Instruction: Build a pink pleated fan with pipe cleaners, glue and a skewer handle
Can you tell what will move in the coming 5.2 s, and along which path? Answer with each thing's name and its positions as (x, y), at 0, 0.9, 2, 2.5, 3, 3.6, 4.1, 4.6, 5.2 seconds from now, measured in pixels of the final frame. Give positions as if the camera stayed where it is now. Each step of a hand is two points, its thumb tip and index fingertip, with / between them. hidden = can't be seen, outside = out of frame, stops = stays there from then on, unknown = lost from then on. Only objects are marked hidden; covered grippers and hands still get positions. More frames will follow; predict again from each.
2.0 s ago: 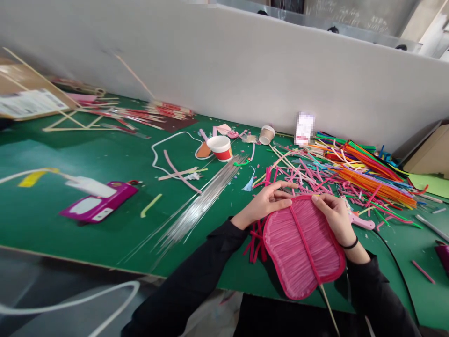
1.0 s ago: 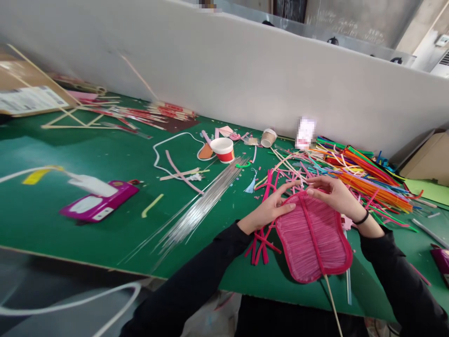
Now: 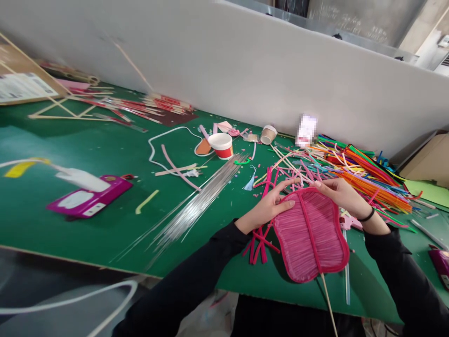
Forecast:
pink pleated fan with skewer handle: (311, 232) (302, 244) (300, 244) (300, 243) (296, 224) (310, 198) (308, 198) (316, 190) (312, 172)
left hand: (299, 202)/(302, 181) (298, 200)/(296, 183) (297, 200)/(295, 184) (296, 199)/(295, 183) (286, 185)/(286, 173) (287, 189)/(300, 184) (293, 197)/(297, 185) (295, 199)/(298, 188) (292, 192)/(298, 182)
right hand: (313, 183)/(308, 192) (300, 196)/(302, 201) (311, 195)/(309, 195) (322, 188)/(321, 193) (312, 219)/(309, 210) (293, 216)/(287, 203) (324, 196)/(335, 185) (331, 195)/(333, 189) (308, 188)/(316, 181)

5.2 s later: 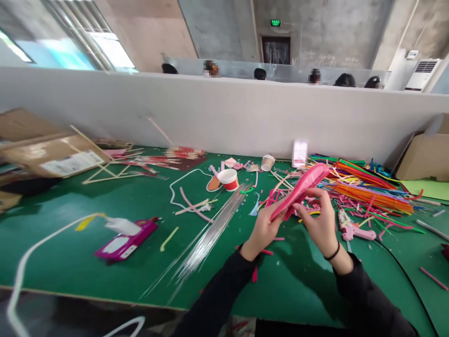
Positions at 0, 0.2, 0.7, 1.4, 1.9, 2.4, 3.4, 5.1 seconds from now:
pink pleated fan with skewer handle: (302, 188) (309, 193) (302, 179) (301, 184) (298, 183) (292, 181) (301, 201) (291, 195)
left hand: (288, 209)/(293, 199) (288, 213)/(301, 197) (299, 211)/(314, 198) (299, 217)/(311, 206) (295, 213)/(306, 201) (291, 210)/(304, 199) (282, 204)/(291, 205) (277, 193)/(282, 187)
right hand: (300, 202)/(306, 195) (319, 197)/(319, 198) (329, 200)/(326, 206) (328, 202)/(327, 195) (353, 198)/(349, 207) (378, 203)/(367, 210) (318, 182)/(322, 172) unknown

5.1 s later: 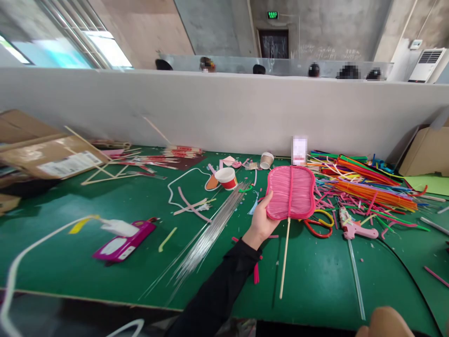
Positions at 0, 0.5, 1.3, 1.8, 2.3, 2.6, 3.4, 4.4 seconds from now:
pink pleated fan with skewer handle: (290, 193) (290, 193) (296, 190) (300, 194) (302, 196) (304, 198) (304, 196) (289, 194)
left hand: (276, 191)/(281, 185) (276, 191)/(281, 185) (285, 196)/(290, 193) (291, 203)/(294, 197) (300, 215)/(301, 203) (302, 220)/(304, 205) (299, 218)/(300, 206) (304, 234)/(305, 227)

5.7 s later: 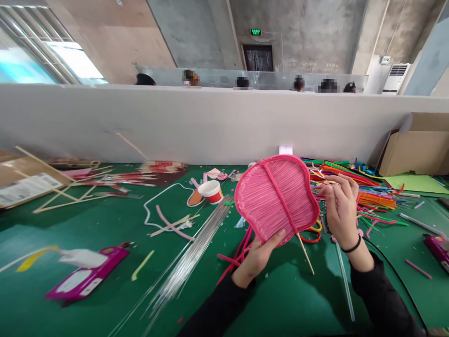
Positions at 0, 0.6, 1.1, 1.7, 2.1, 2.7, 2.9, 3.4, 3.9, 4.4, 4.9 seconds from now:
pink pleated fan with skewer handle: (277, 198) (280, 200) (273, 195) (285, 205) (319, 187) (320, 187) (319, 187) (318, 191) (294, 197) (280, 196) (271, 199)
left hand: (284, 231)/(287, 221) (284, 228)/(285, 214) (275, 216)/(271, 201) (274, 216)/(280, 211) (278, 214)/(279, 205) (287, 220)/(279, 225) (288, 221)/(279, 226) (300, 235)/(297, 207) (276, 216)/(278, 211) (270, 208)/(269, 207) (259, 202)/(260, 201)
right hand: (326, 189)/(320, 193) (344, 174)/(335, 185) (346, 198)/(343, 212) (309, 209)/(306, 216) (326, 202)/(324, 203) (328, 202)/(326, 203) (328, 202)/(326, 203) (313, 212)/(316, 214) (327, 204)/(324, 202) (300, 221)/(305, 217) (322, 223)/(322, 214)

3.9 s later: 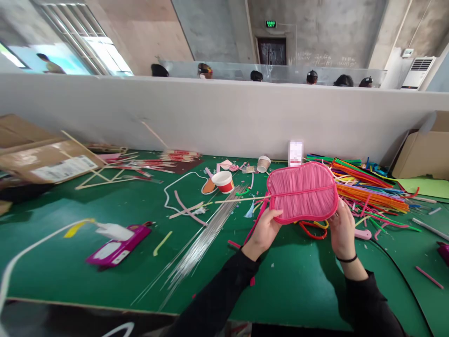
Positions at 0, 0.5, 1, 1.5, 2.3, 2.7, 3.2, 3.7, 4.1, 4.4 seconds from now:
pink pleated fan with skewer handle: (302, 192) (289, 190) (280, 192) (288, 202) (289, 204) (286, 210) (296, 233) (299, 242) (299, 246) (300, 246)
pink hot glue gun: (361, 234) (361, 234) (361, 234) (343, 226) (356, 197) (354, 201) (366, 202) (355, 211) (350, 213) (348, 214)
left hand: (284, 209)/(286, 204) (278, 201)/(277, 200) (267, 195)/(269, 193) (278, 198)/(278, 194) (280, 197)/(282, 197) (273, 198)/(281, 199) (289, 208)/(290, 213) (296, 220)/(293, 227) (292, 224)/(294, 226) (293, 224)/(293, 228)
right hand: (336, 202)/(333, 200) (308, 216)/(312, 213) (330, 220)/(330, 211) (361, 237)/(349, 226) (349, 205)/(343, 213) (345, 210)/(340, 216) (352, 211)/(348, 215) (344, 221)/(342, 220) (342, 226)/(343, 225) (341, 226)/(344, 226)

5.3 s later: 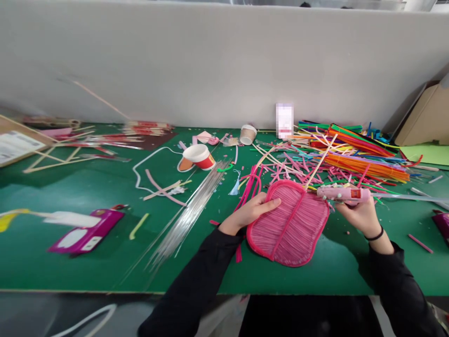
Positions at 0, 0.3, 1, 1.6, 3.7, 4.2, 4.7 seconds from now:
pink pleated fan with skewer handle: (289, 223) (288, 221) (286, 219) (285, 216) (274, 187) (296, 189) (297, 186)
pink hot glue gun: (345, 195) (347, 193) (350, 192) (350, 191) (377, 156) (355, 146) (338, 166)
left hand: (280, 202)/(282, 203) (280, 200)/(282, 204) (282, 198)/(279, 206) (279, 196)/(274, 205) (260, 173)/(264, 184) (282, 188)/(281, 197) (292, 203)/(295, 207)
right hand: (335, 201)/(339, 204) (338, 200)/(341, 203) (342, 198)/(345, 202) (344, 197)/(344, 201) (349, 168)/(372, 169) (342, 157)/(364, 158) (328, 178)/(349, 179)

